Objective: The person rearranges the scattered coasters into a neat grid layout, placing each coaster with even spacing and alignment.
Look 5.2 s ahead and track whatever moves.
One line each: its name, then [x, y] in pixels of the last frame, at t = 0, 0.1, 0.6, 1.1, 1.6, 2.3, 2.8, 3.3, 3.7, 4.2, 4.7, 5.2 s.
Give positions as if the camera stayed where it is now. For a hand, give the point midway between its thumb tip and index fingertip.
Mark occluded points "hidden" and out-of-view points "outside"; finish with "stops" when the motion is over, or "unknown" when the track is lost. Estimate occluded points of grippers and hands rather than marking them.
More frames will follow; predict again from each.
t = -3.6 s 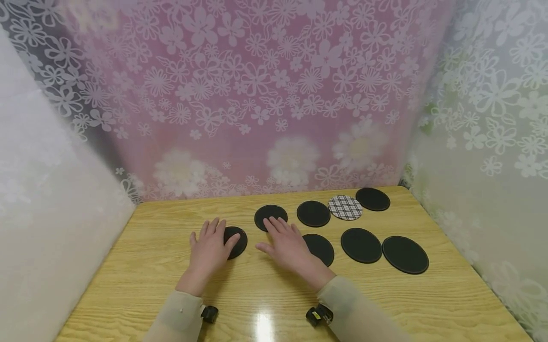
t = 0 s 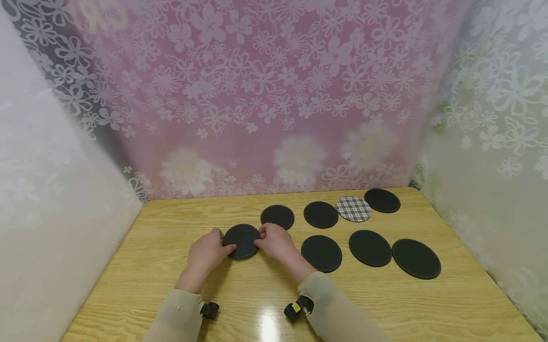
left hand: [235, 245] [234, 245] [230, 247] [231, 254] [233, 256] [231, 256] [230, 255] [230, 233] [240, 222] [256, 218] [266, 215] [270, 217]
right hand: [262, 237] [261, 236] [257, 234] [259, 240] [261, 243] [259, 243] [262, 243] [270, 227] [280, 221] [293, 217] stops

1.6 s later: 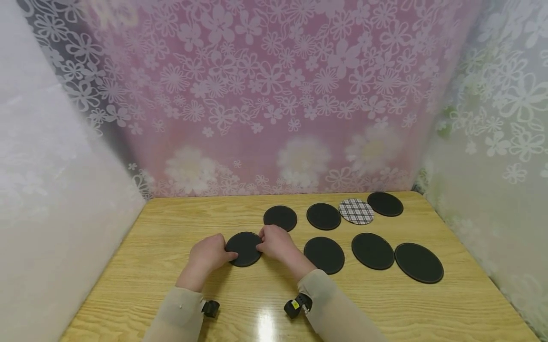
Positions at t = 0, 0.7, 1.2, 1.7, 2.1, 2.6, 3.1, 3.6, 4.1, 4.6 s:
left hand: [237, 255] [234, 255] [234, 254] [234, 232] [244, 221] [260, 218] [269, 215] [274, 217] stops
right hand: [264, 243] [263, 243] [265, 243] [274, 228] [284, 221] [296, 218] [298, 218] [299, 220] [298, 223] [298, 225]

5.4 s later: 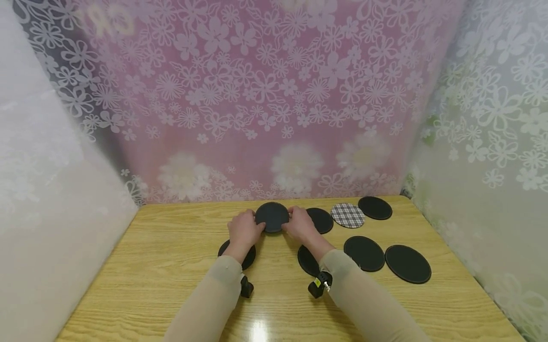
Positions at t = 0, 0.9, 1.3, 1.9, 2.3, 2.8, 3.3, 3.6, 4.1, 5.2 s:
black round coaster: [272, 218] [251, 216] [245, 219] [239, 221] stops
left hand: [266, 219] [246, 221] [238, 222] [232, 225] [230, 227] [230, 228] [229, 229] [229, 228] [229, 223] [255, 221]
right hand: [291, 217] [272, 215] [265, 217] [258, 219] [257, 220] [256, 221] [256, 221] [256, 222] [270, 219] [316, 230]

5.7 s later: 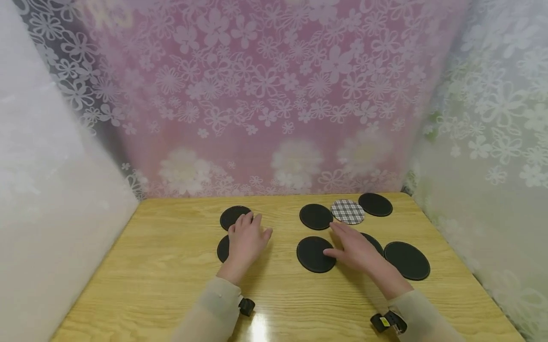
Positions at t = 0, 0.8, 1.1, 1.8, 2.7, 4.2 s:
left hand: [272, 223] [294, 236] [299, 240] [306, 252] stops
right hand: [331, 237] [335, 248] [333, 251] [334, 257] [335, 259] [330, 256]

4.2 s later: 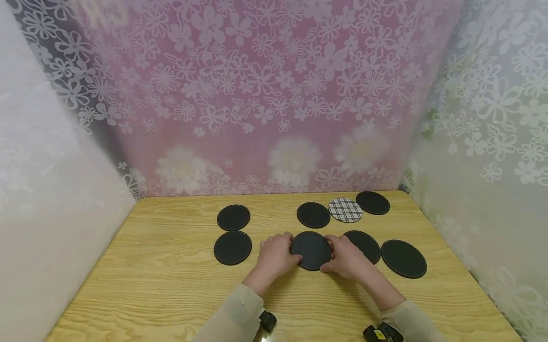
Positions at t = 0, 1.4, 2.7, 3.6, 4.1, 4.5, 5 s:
black round coaster: [311, 251] [277, 236] [271, 242] stops
left hand: [303, 249] [272, 235] [265, 244] stops
right hand: [327, 253] [294, 237] [288, 243] [289, 245] [289, 246] [289, 246] [292, 240]

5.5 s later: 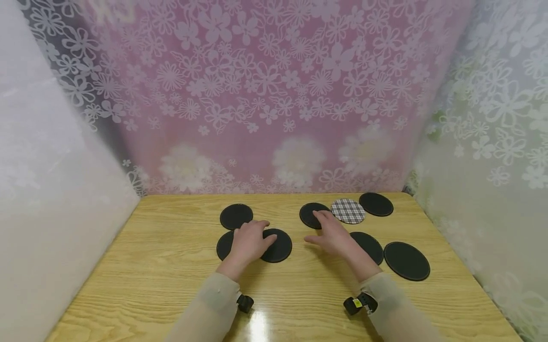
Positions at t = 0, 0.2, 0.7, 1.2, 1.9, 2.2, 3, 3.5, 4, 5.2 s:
black round coaster: [316, 216] [316, 216] [316, 216] [316, 216] [316, 216] [317, 216] [316, 216] [314, 217] [313, 217] [293, 209]
left hand: [279, 229] [283, 225] [297, 218] [304, 215] [309, 218] [310, 219] [310, 219] [307, 219] [307, 220] [288, 211]
right hand: [315, 224] [322, 221] [333, 215] unknown

